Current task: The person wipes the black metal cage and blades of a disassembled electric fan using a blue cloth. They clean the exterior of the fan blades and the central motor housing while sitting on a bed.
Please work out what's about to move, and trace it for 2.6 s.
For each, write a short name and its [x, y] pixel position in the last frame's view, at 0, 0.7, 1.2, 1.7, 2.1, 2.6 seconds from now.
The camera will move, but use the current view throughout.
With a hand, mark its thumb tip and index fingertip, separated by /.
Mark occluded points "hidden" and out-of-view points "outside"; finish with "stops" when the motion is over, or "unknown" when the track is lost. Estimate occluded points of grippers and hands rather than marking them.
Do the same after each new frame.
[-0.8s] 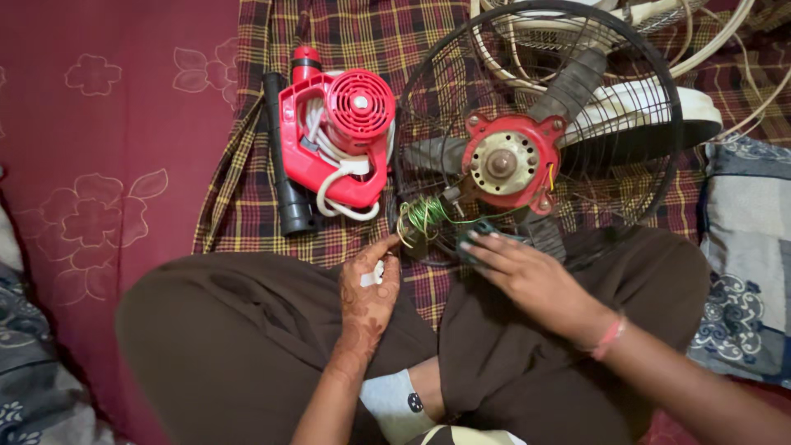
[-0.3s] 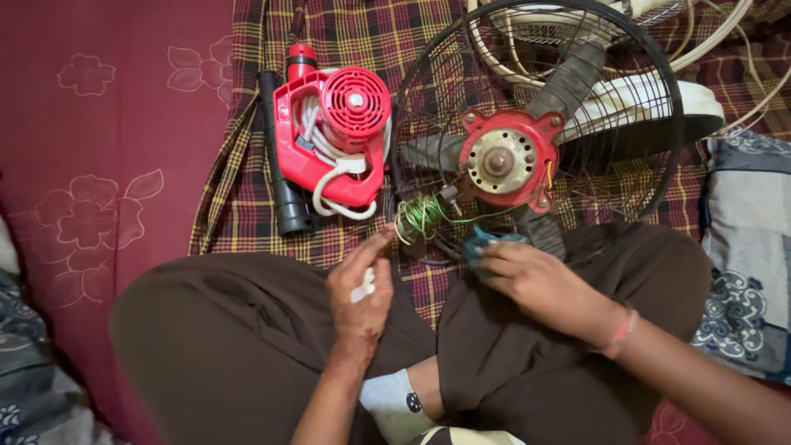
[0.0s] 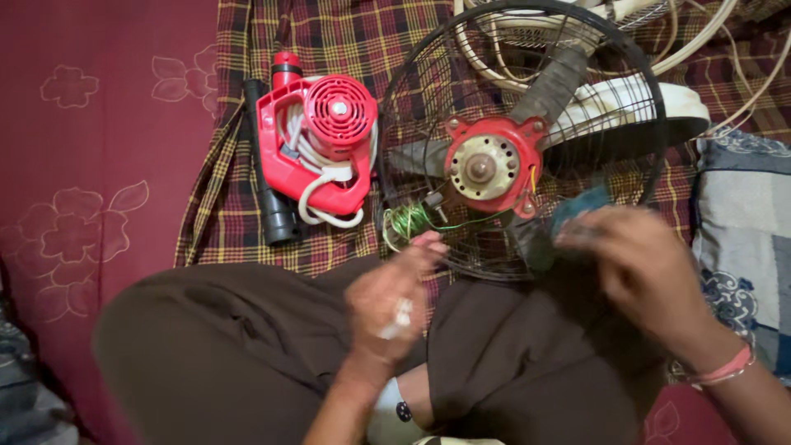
blue cloth: [577, 215] [553, 253] [593, 248] [553, 248] [639, 140] [686, 137]
left hand: [416, 280]/[435, 247] [492, 271]/[504, 233] [491, 265]/[501, 234] stops
right hand: [589, 266]/[559, 245] [561, 277]/[547, 244] [579, 282]/[564, 251] [554, 278]/[544, 250] [653, 164]/[650, 133] [687, 156]/[680, 122]

